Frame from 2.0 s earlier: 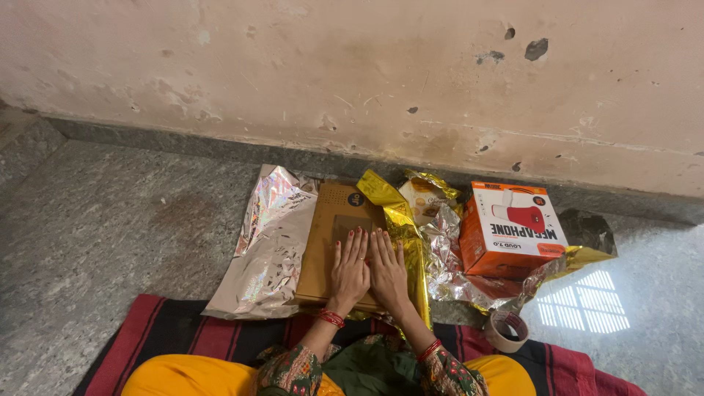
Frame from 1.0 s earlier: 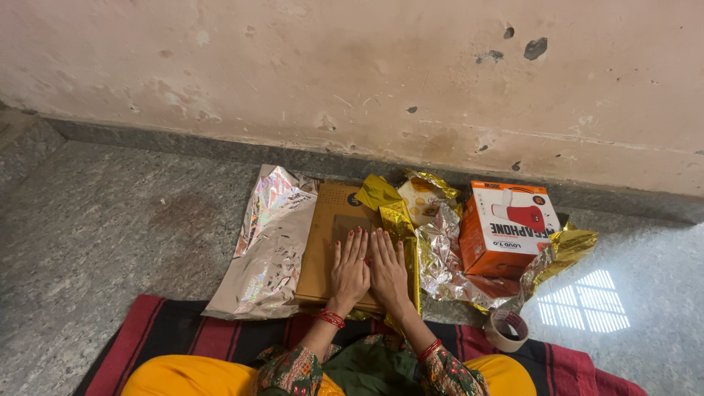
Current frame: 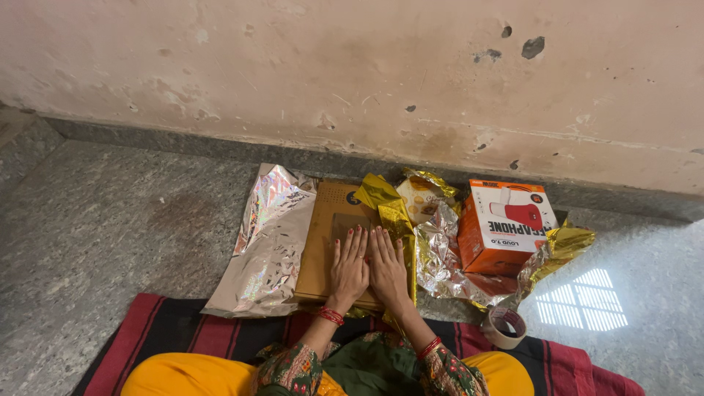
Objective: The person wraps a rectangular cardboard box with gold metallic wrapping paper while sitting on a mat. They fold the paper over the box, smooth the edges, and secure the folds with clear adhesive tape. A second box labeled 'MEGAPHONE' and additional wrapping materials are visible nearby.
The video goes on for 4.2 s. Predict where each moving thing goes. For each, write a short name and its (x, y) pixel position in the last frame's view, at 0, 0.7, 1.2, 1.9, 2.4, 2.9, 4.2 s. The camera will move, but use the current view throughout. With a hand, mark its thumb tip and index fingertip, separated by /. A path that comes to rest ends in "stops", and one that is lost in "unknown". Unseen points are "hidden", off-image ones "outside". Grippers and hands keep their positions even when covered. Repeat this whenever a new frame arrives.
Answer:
gold and silver wrapping paper sheet: (399, 233) (399, 233) (399, 233) (399, 233) (401, 233) (404, 248) (402, 246)
left hand: (364, 259)/(363, 230) (364, 260)/(363, 229) (363, 260)/(361, 229) (363, 260)/(361, 231) (355, 253)/(345, 230) (319, 266)/(295, 249) (297, 261)/(293, 254)

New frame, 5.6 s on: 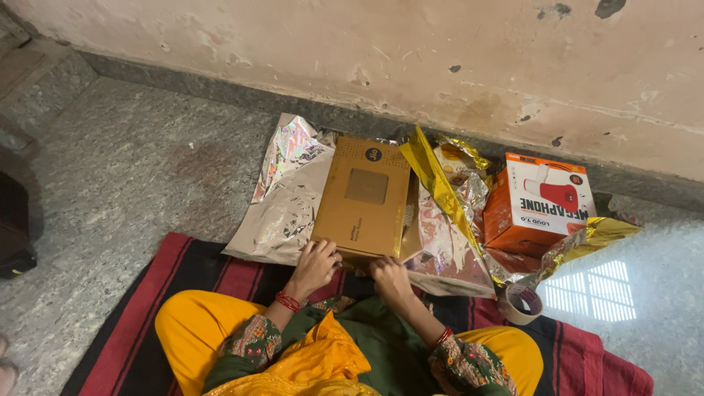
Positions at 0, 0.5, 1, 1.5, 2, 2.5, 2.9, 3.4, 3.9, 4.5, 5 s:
gold and silver wrapping paper sheet: (431, 216) (433, 215) (431, 215) (435, 212) (436, 208) (428, 208) (432, 208) (432, 210) (433, 208) (440, 207) (441, 204)
left hand: (337, 269)/(337, 260) (339, 253)/(337, 250) (340, 249)/(340, 243) (336, 247)/(348, 234) (340, 246)/(337, 202) (340, 248)/(337, 203) (345, 253)/(343, 209) (348, 250)/(345, 208) stops
right hand: (379, 278)/(375, 269) (383, 262)/(383, 259) (381, 255)/(386, 255) (383, 253)/(389, 247) (396, 237)/(409, 213) (442, 204)/(431, 201) (447, 171)/(440, 145) (443, 172)/(439, 166) (428, 160)/(430, 161) (466, 141)/(470, 126) (450, 152)/(463, 124)

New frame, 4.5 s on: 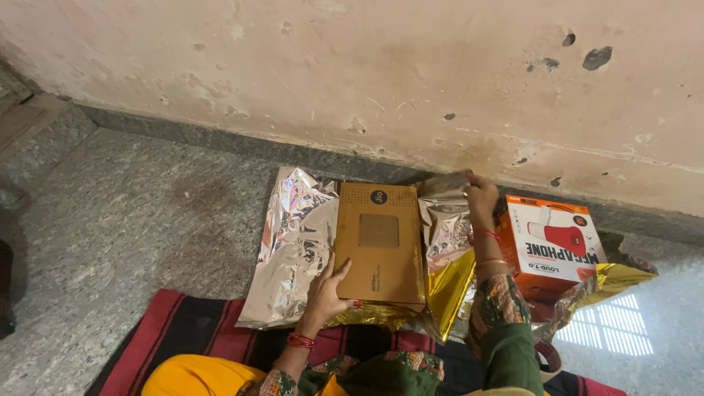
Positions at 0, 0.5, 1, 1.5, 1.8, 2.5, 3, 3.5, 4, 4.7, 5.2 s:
brown cardboard box: (378, 243) (378, 243) (378, 243) (376, 242) (367, 243) (366, 244) (366, 244) (363, 246) (355, 245) (358, 246) (352, 246)
gold and silver wrapping paper sheet: (444, 252) (445, 251) (431, 248) (415, 253) (398, 251) (396, 252) (396, 252) (393, 255) (388, 258) (384, 262) (380, 268)
left hand: (354, 302)/(348, 258) (354, 303)/(348, 259) (353, 303)/(347, 259) (357, 304)/(348, 259) (357, 306)/(347, 260) (355, 304)/(346, 259) (359, 302)/(348, 258) (358, 295)/(348, 258) (367, 286)/(343, 258) (354, 290)/(336, 256) (345, 296)/(335, 259)
right hand: (467, 185)/(469, 171) (451, 197)/(463, 170) (423, 188)/(439, 152) (409, 309)/(426, 253) (368, 334)/(381, 274) (382, 308)/(392, 296) (382, 309)/(385, 304) (360, 309)/(365, 309) (351, 319)/(354, 315) (392, 275)/(409, 253) (416, 238)/(424, 223)

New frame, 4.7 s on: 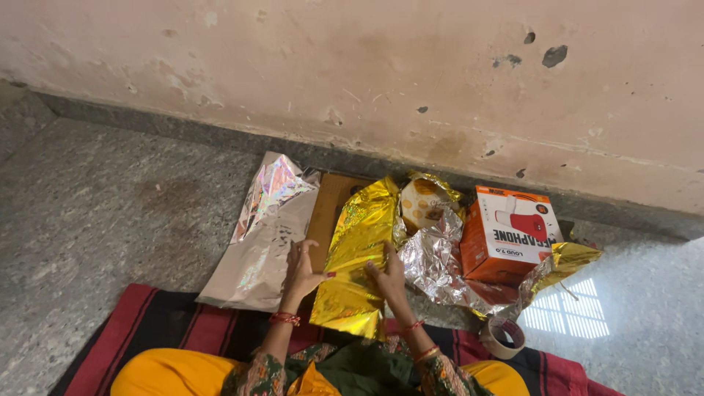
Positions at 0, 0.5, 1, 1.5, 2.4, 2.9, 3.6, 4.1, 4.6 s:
right hand: (369, 260)/(385, 238) (391, 224)/(399, 210) (369, 188)/(395, 170) (384, 157)/(389, 161) (392, 180)/(390, 165) (390, 163)/(392, 165) (380, 231)/(396, 213) (374, 269)/(391, 247) (331, 300)/(331, 268)

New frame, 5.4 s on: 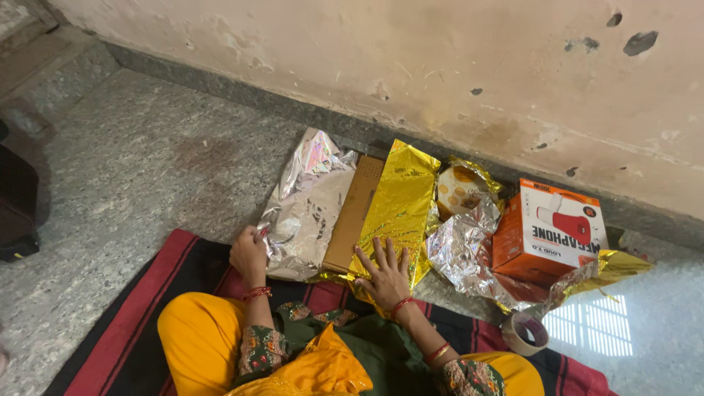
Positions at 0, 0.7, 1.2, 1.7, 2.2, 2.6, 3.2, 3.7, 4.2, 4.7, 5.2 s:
gold and silver wrapping paper sheet: (394, 218) (374, 228) (376, 225) (396, 216) (392, 217) (393, 214) (394, 212) (322, 213) (321, 212) (318, 207) (317, 207)
left hand: (259, 234)/(257, 234) (361, 245)/(363, 247) (376, 262)/(379, 263) (356, 244)/(357, 240) (302, 198)/(280, 189) (290, 209)/(274, 209) (287, 221)/(269, 225) (274, 234)/(262, 221) (276, 214)/(272, 208) (281, 218)/(266, 192) (264, 217)/(273, 207)
right hand: (355, 279)/(357, 247) (355, 283)/(360, 253) (374, 292)/(377, 265) (360, 288)/(362, 253) (356, 289)/(359, 251) (362, 290)/(357, 252) (358, 288)/(358, 251) (336, 275)/(331, 240) (344, 282)/(332, 247) (345, 274)/(335, 242) (343, 269)/(335, 237)

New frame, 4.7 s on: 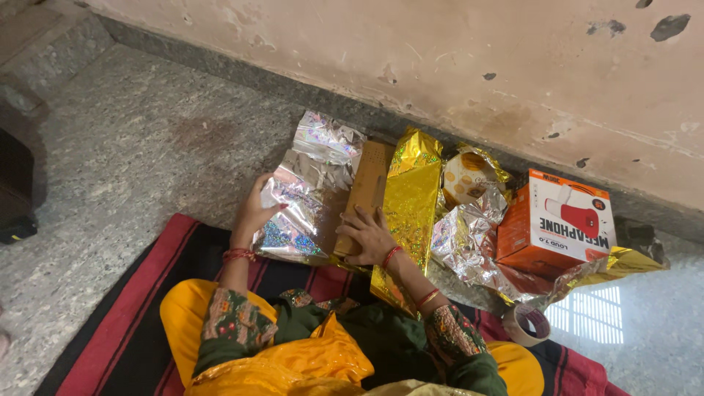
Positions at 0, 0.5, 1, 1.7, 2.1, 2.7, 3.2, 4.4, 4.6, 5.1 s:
gold and silver wrapping paper sheet: (322, 194) (321, 194) (322, 187) (366, 210) (360, 206) (355, 205) (360, 208) (362, 221) (354, 226) (402, 211)
left hand: (285, 205)/(270, 177) (268, 203)/(277, 193) (342, 205)/(350, 192) (397, 239)/(409, 228) (378, 239)/(381, 231) (363, 238)/(370, 226) (374, 245)/(382, 237) (335, 178)/(323, 172) (340, 165)/(313, 148) (360, 182)/(372, 149)
right hand: (349, 263)/(339, 230) (347, 257)/(340, 224) (354, 262)/(349, 232) (366, 262)/(365, 247) (395, 258)/(399, 238) (390, 251)/(397, 249) (404, 234)/(405, 229) (387, 227)/(390, 222) stops

